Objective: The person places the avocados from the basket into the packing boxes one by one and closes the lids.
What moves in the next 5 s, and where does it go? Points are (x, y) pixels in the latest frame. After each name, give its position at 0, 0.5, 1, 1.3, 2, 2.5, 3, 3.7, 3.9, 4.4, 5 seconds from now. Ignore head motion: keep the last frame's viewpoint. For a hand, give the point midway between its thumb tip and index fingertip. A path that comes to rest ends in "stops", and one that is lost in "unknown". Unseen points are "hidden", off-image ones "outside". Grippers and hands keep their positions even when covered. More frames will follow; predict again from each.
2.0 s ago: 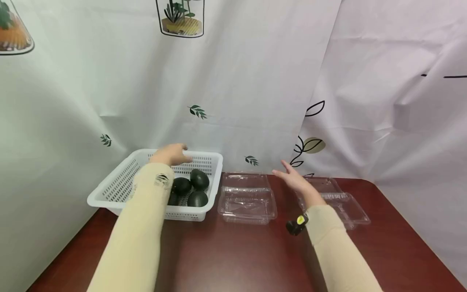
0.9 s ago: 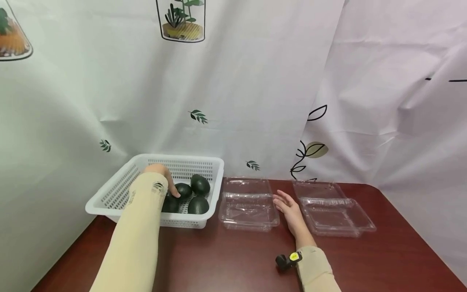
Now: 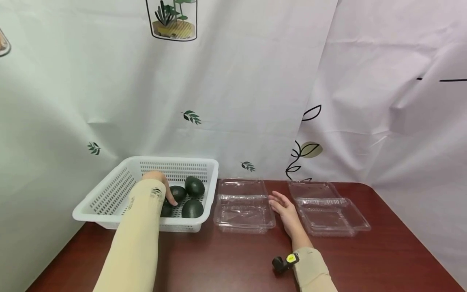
dark green avocado: (166, 209) (166, 210) (165, 208) (163, 205) (166, 180) (180, 166) (191, 161) (206, 170) (210, 171) (214, 173) (213, 177)
left hand: (163, 200) (164, 204) (161, 205) (157, 200) (165, 179) (181, 162) (191, 161) (207, 170) (211, 170) (216, 172) (215, 176)

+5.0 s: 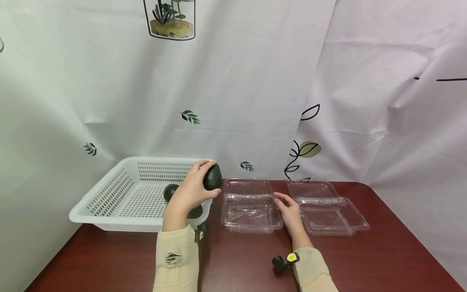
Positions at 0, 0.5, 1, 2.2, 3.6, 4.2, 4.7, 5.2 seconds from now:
dark green avocado: (212, 177) (216, 178) (221, 177) (231, 182) (236, 189) (238, 193) (240, 197) (242, 199)
left hand: (214, 177) (217, 178) (221, 178) (232, 184) (238, 191) (240, 193) (243, 199) (242, 202)

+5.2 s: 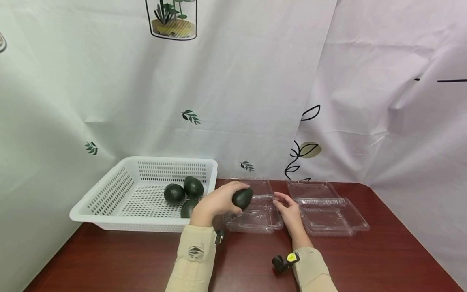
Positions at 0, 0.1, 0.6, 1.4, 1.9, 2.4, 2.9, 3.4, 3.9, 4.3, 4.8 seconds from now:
dark green avocado: (242, 199) (242, 199) (243, 203) (244, 207) (244, 208) (244, 208) stops
left hand: (242, 201) (242, 202) (242, 206) (243, 210) (244, 211) (243, 213) (244, 214) (244, 215) (245, 213) (246, 213) (245, 205)

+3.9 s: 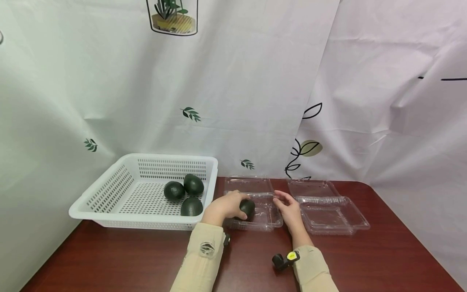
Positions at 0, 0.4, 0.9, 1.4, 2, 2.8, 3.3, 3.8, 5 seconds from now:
dark green avocado: (174, 191) (174, 191) (174, 191) (174, 191) (176, 191) (176, 189) (172, 183) (177, 171) (212, 157)
left hand: (246, 211) (246, 211) (245, 203) (198, 156) (174, 184) (171, 192) (168, 181) (176, 166) (213, 152)

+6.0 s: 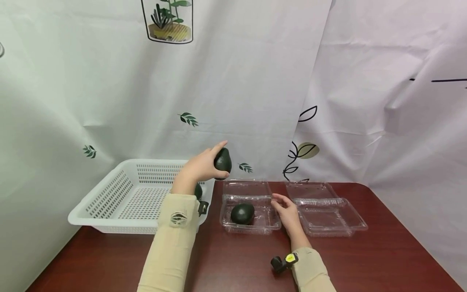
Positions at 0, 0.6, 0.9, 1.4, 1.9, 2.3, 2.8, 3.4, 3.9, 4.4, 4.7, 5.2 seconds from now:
dark green avocado: (223, 163) (232, 165) (237, 165) (242, 173) (248, 175) (253, 178) (258, 181) (262, 186) (265, 195) (266, 205) (267, 207) (265, 210)
left hand: (225, 158) (232, 164) (238, 163) (244, 172) (250, 175) (255, 177) (260, 180) (264, 185) (267, 195) (268, 207) (268, 210) (265, 212)

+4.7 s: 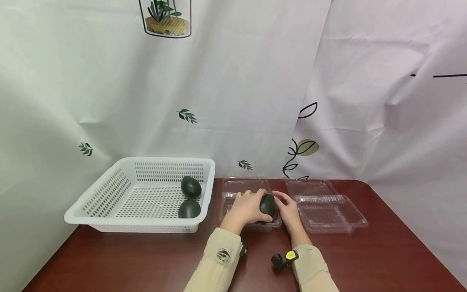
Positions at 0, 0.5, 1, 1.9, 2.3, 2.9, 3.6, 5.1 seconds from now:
left hand: (268, 208) (266, 210) (263, 210) (253, 197) (237, 192) (228, 182) (237, 188) (248, 204)
right hand: (271, 196) (271, 196) (270, 196) (272, 194) (270, 192) (275, 188) stops

